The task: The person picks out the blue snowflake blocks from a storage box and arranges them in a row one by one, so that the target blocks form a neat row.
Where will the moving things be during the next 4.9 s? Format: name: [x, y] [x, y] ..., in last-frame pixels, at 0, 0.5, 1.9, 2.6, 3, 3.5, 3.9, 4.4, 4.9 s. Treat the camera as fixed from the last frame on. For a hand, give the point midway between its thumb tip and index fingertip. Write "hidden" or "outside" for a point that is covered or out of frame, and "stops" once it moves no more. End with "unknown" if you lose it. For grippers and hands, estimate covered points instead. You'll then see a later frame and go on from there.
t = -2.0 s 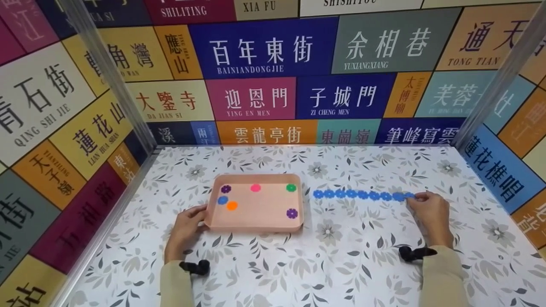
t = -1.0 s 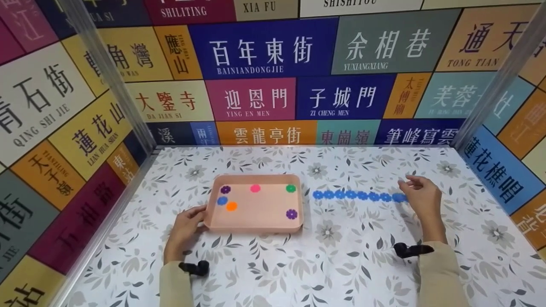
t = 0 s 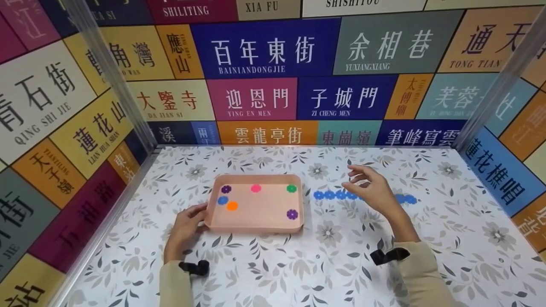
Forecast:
right hand: [350, 171] [324, 180] [254, 188] [235, 192] [231, 194] stops

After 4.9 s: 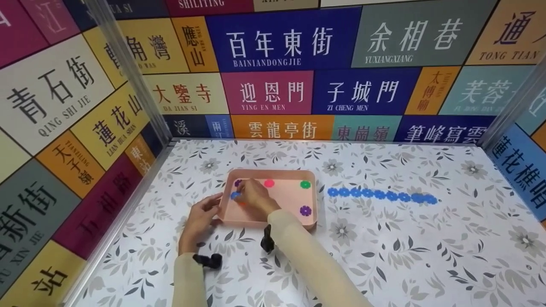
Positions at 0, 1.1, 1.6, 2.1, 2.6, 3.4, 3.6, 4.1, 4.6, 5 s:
blue snowflake block: [235, 195] [235, 196] [236, 196] [240, 194] [250, 191] [279, 184] [289, 184] [311, 180] [347, 176] [373, 175]
right hand: [241, 192] [241, 193] [242, 194] [244, 192] [254, 188] [285, 184] [295, 183] [317, 177] [353, 174] [382, 174]

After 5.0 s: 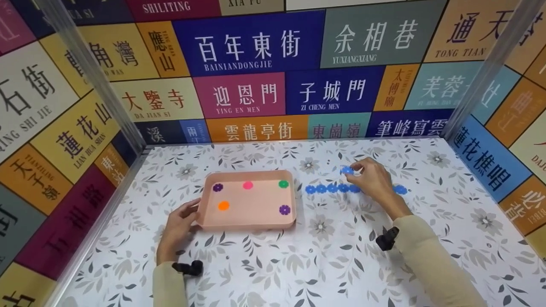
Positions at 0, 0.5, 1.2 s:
blue snowflake block: [346, 171] [382, 176] [415, 185]
right hand: [354, 169] [387, 173] [419, 183]

